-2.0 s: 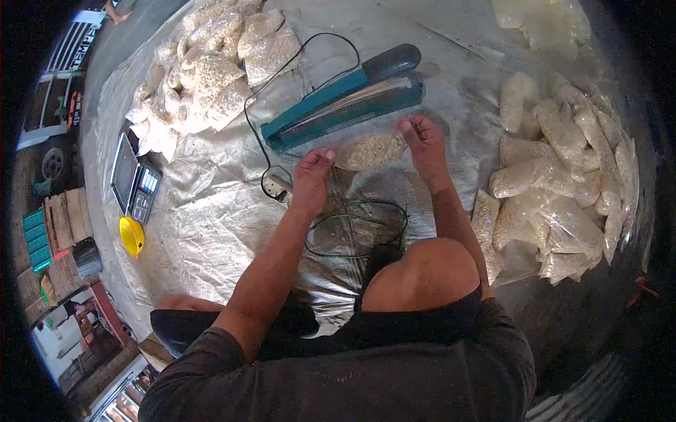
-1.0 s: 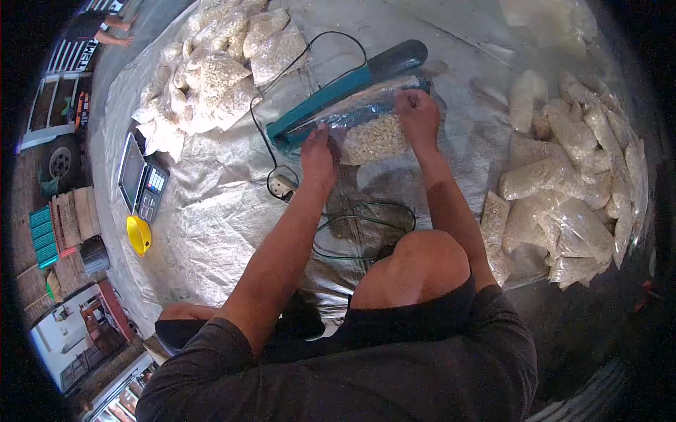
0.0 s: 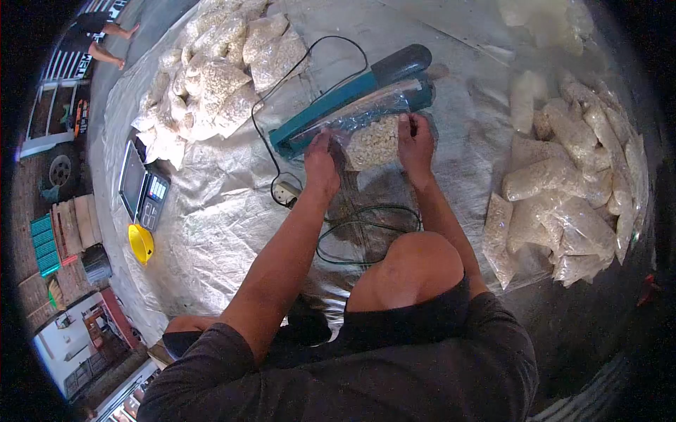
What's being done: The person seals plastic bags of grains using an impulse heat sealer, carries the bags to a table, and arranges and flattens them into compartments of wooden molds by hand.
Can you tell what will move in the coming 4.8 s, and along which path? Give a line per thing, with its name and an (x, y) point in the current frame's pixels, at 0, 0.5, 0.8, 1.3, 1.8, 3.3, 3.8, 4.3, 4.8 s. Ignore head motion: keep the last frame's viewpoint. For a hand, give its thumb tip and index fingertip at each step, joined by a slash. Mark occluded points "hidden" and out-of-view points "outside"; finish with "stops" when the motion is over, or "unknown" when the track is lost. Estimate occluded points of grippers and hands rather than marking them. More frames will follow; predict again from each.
teal impulse heat sealer: (351, 102) (351, 102) (351, 102) (351, 102) (351, 102) (425, 93) (431, 90) stops
left hand: (327, 131)/(338, 132) (331, 128)/(335, 132) (332, 128)/(339, 133) (332, 129)/(338, 134) (332, 129)/(339, 133) (417, 48)/(405, 38) (422, 46)/(408, 43) stops
right hand: (403, 116)/(406, 118) (402, 118)/(406, 118) (402, 117)/(406, 117) (403, 118)/(406, 117) (403, 17)/(423, 1) (497, 77)/(478, 78) (508, 88)/(478, 77) (510, 84)/(483, 73) (509, 84)/(485, 73)

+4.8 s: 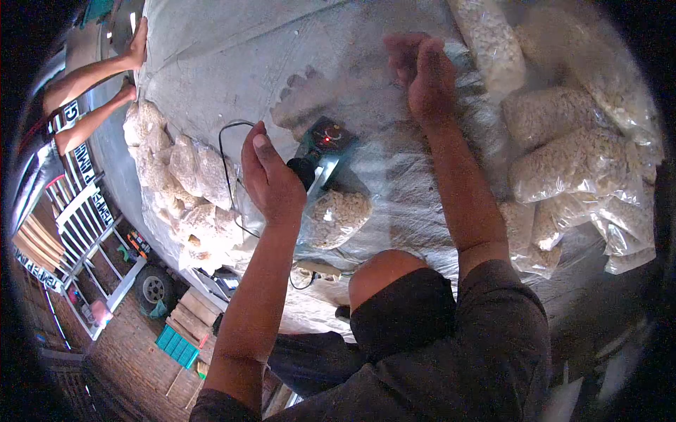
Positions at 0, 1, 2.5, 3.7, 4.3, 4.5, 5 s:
clear plastic bag of grains: (338, 217) (338, 217) (338, 217) (338, 217) (329, 217) (328, 214) (332, 232)
teal impulse heat sealer: (320, 165) (318, 163) (321, 164) (283, 209) stops
left hand: (259, 135)/(259, 125) (259, 135)/(265, 127) (261, 133)/(268, 126) (187, 249)/(198, 212) (362, 337)/(358, 320) (351, 330)/(344, 314) (331, 312)/(329, 291)
right hand: (431, 39)/(385, 42) (420, 35)/(383, 41) (410, 35)/(382, 43) (387, 22)/(379, 24) (300, 213)/(308, 184) (282, 205)/(284, 181) (321, 251)/(325, 234)

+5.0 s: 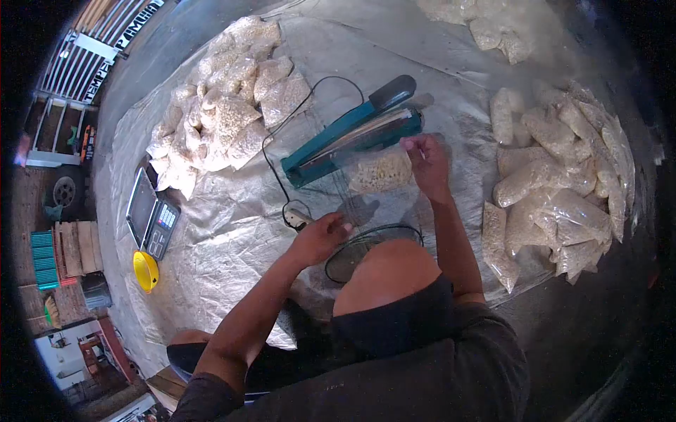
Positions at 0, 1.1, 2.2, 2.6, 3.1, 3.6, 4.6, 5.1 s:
clear plastic bag of grains: (379, 169) (425, 201) (434, 187) (435, 189) (435, 195) (414, 210) hidden hidden
left hand: (349, 226)/(342, 219) (368, 160)/(400, 174) (459, 207)/(452, 174) (453, 201)/(448, 170) (310, 295)/(307, 261) (286, 296)/(285, 274) unknown
right hand: (406, 142)/(406, 141) (439, 194)/(433, 184) (469, 193)/(473, 190) (466, 192)/(471, 190) (443, 192)/(459, 194) (406, 189)/(415, 178) unknown

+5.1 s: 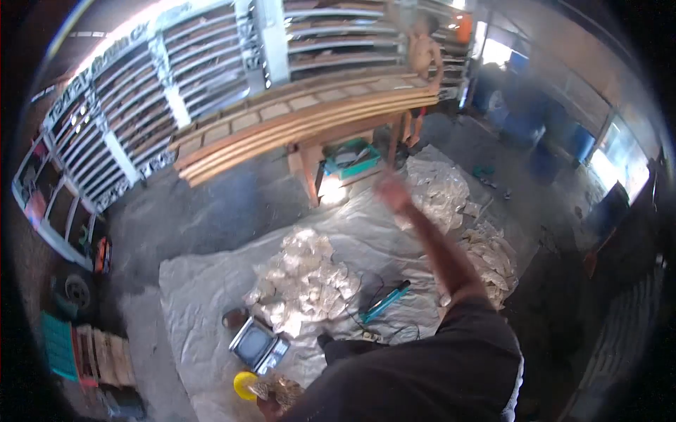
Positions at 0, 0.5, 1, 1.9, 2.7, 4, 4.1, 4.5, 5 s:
clear plastic bag of grains: (279, 392) (221, 377) (183, 269) (190, 113) (196, 113) (196, 139) (194, 136) (197, 141) (180, 119)
left hand: (269, 386)/(266, 382) (214, 364)/(214, 363) (182, 261)/(183, 261) (186, 112)/(189, 111) (194, 109)/(189, 110) (183, 141)/(184, 137) (181, 139)/(183, 133) (187, 140)/(186, 142) (172, 116)/(171, 119)
right hand: (377, 186)/(378, 179) (399, 44)/(402, 43) (343, 22)/(350, 29) (243, 78)/(250, 76) (305, 26)/(308, 30) (210, 127)/(212, 125) (209, 123)/(206, 119) (207, 132)/(211, 131) (183, 113)/(183, 111)

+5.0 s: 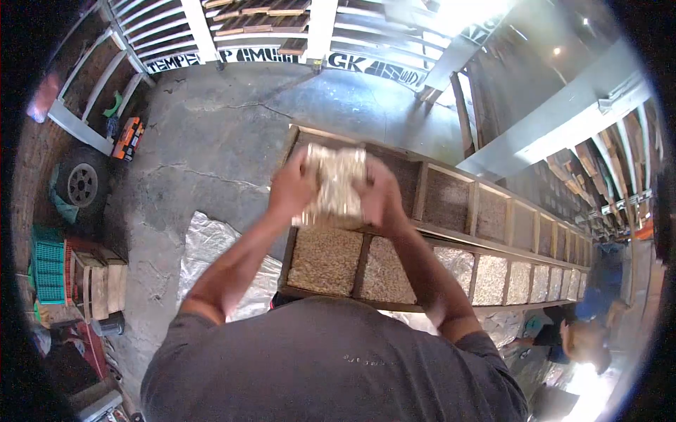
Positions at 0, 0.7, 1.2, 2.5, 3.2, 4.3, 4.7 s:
clear plastic bag of grains: (335, 186) (318, 162) (315, 157) (314, 160) (329, 160) hidden hidden
left hand: (316, 162)/(308, 151) (310, 146)/(306, 144) (277, 173)/(280, 163) (353, 165)/(348, 137) (341, 174)/(344, 148) outside outside
right hand: (352, 178)/(354, 161) (329, 149)/(343, 149) (339, 183)/(343, 174) (342, 392)/(350, 399) (262, 394)/(261, 392) (162, 291)/(161, 283) (176, 343)/(174, 340)

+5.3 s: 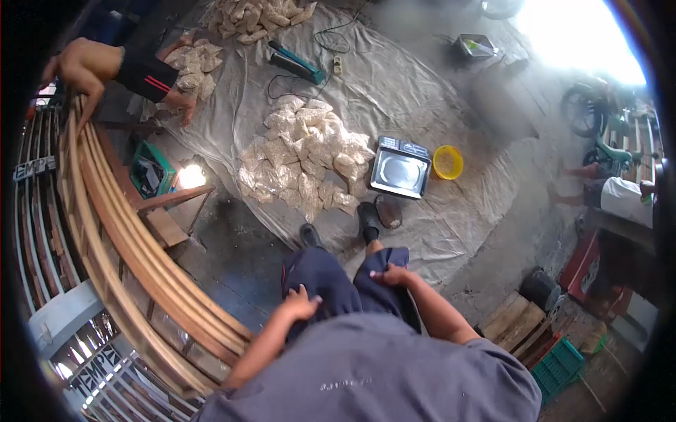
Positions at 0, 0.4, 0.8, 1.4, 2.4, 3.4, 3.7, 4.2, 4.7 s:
bunch of bags of grains: (312, 195) (312, 195) (314, 192) (311, 187) (314, 199) (315, 217) (322, 217) (296, 249) (203, 319)
bunch of bags of grains: (352, 169) (352, 169) (354, 164) (336, 180) (343, 196) (345, 208) (356, 217) (428, 234) hidden
left hand: (319, 298)/(299, 286) (335, 223)/(327, 203) (334, 199)/(330, 187) (325, 197)/(310, 184) (326, 210)/(311, 199) (319, 220)/(310, 219) (322, 232)/(313, 222) (295, 260)/(283, 239) (198, 345)/(173, 327)
right hand: (369, 274)/(389, 264) (350, 186)/(346, 166) (350, 162)/(350, 141) (336, 182)/(341, 173) (342, 194)/(349, 187) (346, 209)/(346, 203) (353, 220)/(357, 211) (416, 233)/(419, 224) (403, 200)/(401, 192)

